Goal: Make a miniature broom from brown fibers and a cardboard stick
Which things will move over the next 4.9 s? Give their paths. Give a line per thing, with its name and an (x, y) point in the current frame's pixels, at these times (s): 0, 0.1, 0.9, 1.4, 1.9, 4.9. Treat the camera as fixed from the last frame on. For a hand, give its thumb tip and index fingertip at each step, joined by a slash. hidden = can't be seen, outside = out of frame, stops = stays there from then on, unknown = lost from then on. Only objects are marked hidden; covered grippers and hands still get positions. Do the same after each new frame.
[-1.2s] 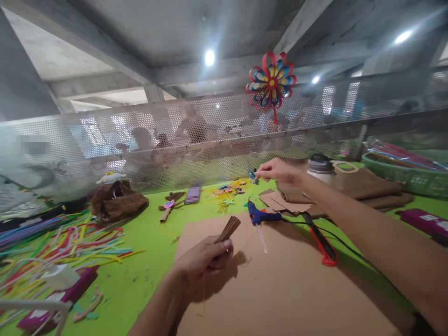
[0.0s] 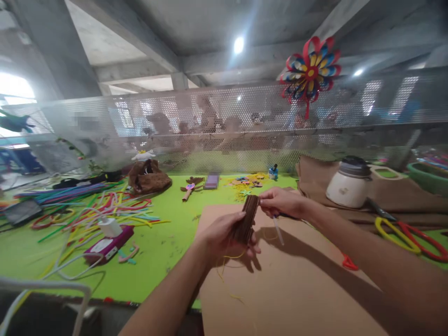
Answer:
bundle of brown fibers: (248, 218) (248, 219) (245, 217) (247, 224) (273, 202) (208, 196)
thin yellow string: (225, 261) (226, 262) (220, 259) (219, 262) hidden (256, 239)
left hand: (244, 214)/(253, 227) (245, 214)/(256, 224) (242, 211)/(255, 218) (244, 217)/(260, 229) (219, 193)/(222, 198) (211, 191)/(213, 194)
right hand: (256, 204)/(263, 212) (255, 204)/(266, 211) (260, 209)/(243, 187) (263, 218)/(256, 218) (296, 211)/(289, 205) unknown

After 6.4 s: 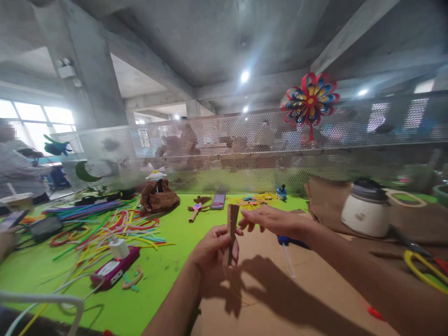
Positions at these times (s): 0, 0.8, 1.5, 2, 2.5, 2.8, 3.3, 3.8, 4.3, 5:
bundle of brown fibers: (232, 233) (239, 250) (242, 252) (242, 252) (241, 255) (241, 256) (242, 255) (243, 256) (242, 257) (216, 217)
thin yellow string: (234, 285) (242, 228) (252, 203) (259, 201) (264, 188) (275, 186) (274, 187) (281, 179) (278, 176) (247, 219)
left hand: (229, 236)/(240, 236) (233, 251)/(249, 253) (239, 256)/(252, 258) (241, 256)/(251, 258) (237, 261)/(248, 264) (238, 261)/(248, 266) (238, 261)/(249, 267) (237, 263)/(248, 269) (235, 264)/(247, 269) (218, 216)/(222, 217)
right hand: (243, 213)/(244, 234) (241, 191)/(239, 203) (253, 176)/(248, 185) (266, 172)/(254, 170) (278, 160)/(266, 162) (285, 155)/(270, 158) (281, 158)/(272, 166) (289, 148)/(285, 159) (295, 132)/(290, 139) (264, 192)/(270, 197)

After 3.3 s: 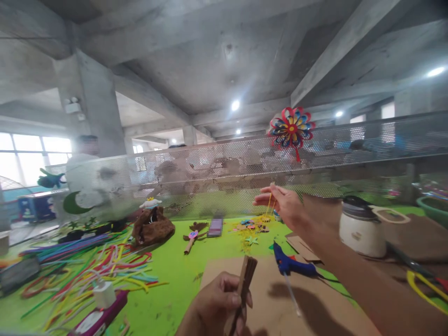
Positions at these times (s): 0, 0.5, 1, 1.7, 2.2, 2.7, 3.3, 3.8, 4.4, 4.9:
bundle of brown fibers: (242, 292) (242, 293) (242, 294) (214, 248) (202, 238) (232, 268) (236, 279) (238, 283) (234, 274) (215, 245)
thin yellow string: (267, 213) (273, 205) (271, 202) (246, 248) (246, 303) (231, 307) (234, 256) (240, 241) (235, 226) (228, 264)
left hand: (238, 299)/(250, 306) (237, 303)/(249, 309) (235, 304)/(248, 310) (215, 247)/(219, 248) (208, 237)/(208, 236) (235, 264)/(239, 266) (235, 282)/(244, 288) (236, 289)/(245, 294) (233, 283)/(240, 285) (223, 249)/(225, 247)
right hand: (270, 184)/(264, 192) (277, 175)/(275, 184) (282, 159)/(278, 165) (261, 216)/(267, 221) (216, 255)/(214, 257) (228, 225)/(230, 251) (236, 220)/(227, 232) (237, 207)/(240, 217) (232, 194)/(229, 200) (228, 261)/(227, 273)

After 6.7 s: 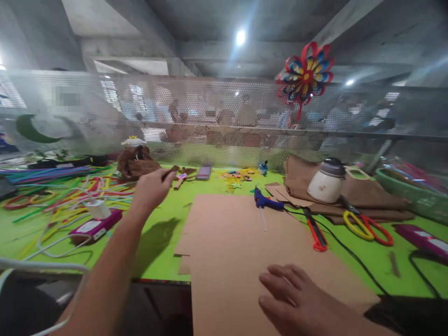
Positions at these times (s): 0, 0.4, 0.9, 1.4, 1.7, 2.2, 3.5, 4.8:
bundle of brown fibers: (165, 176) (190, 188) (195, 174) (204, 185) (208, 191) (219, 207) (214, 195) (235, 220)
thin yellow string: hidden hidden (203, 206) (211, 208) (216, 208) (230, 212) (226, 202) (253, 225)
large brown cardboard sheet: (255, 257) (255, 248) (244, 232) (244, 237) (241, 227) (244, 221) (241, 219) (250, 223)
left hand: (176, 175)/(173, 177) (202, 178)/(200, 183) (205, 177)/(205, 176) (213, 187)/(213, 189) (217, 192)/(217, 194) (227, 210)/(226, 212) (219, 195)/(218, 201) (243, 220)/(236, 228)
right hand: (280, 308)/(266, 302) (285, 305)/(266, 292) (245, 265)/(232, 247) (250, 272)/(236, 257) (249, 254)/(235, 246) (246, 249)/(237, 238) (258, 250)/(247, 245) (283, 196)/(283, 198)

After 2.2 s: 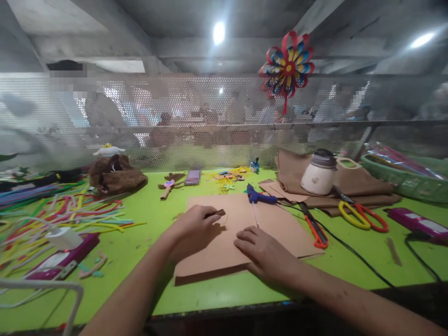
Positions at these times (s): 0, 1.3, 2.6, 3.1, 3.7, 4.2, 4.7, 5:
bundle of brown fibers: (212, 216) (205, 203) (232, 228) (228, 228) (228, 227) (228, 227) (231, 229) (225, 229)
thin yellow string: (225, 220) (220, 209) (252, 232) (251, 231) (252, 231) (251, 231) (257, 233) hidden
small brown cardboard piece: (278, 189) (278, 189) (274, 187) (272, 187) (272, 186) (275, 188) (296, 172) (239, 223)
left hand: (221, 219)/(221, 220) (212, 203)/(211, 209) (240, 228)/(234, 238) (234, 231)/(230, 233) (234, 230)/(231, 233) (234, 228)/(231, 232) (239, 232)/(237, 235) (233, 234)/(236, 236)
right hand: (247, 260)/(236, 249) (259, 261)/(248, 257) (278, 194)/(278, 196) (277, 191)/(274, 196) (279, 190)/(278, 195) (277, 189)/(277, 194) (312, 165)/(302, 171) (253, 234)/(248, 233)

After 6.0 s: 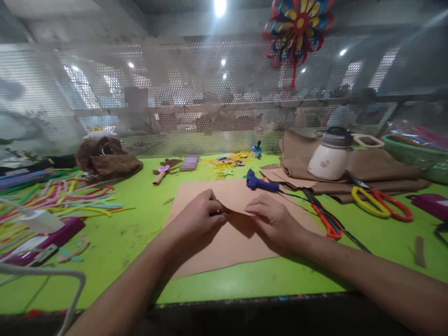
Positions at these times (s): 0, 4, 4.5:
right hand: (253, 212)/(246, 213) (169, 206)/(172, 206) (181, 203)/(189, 200)

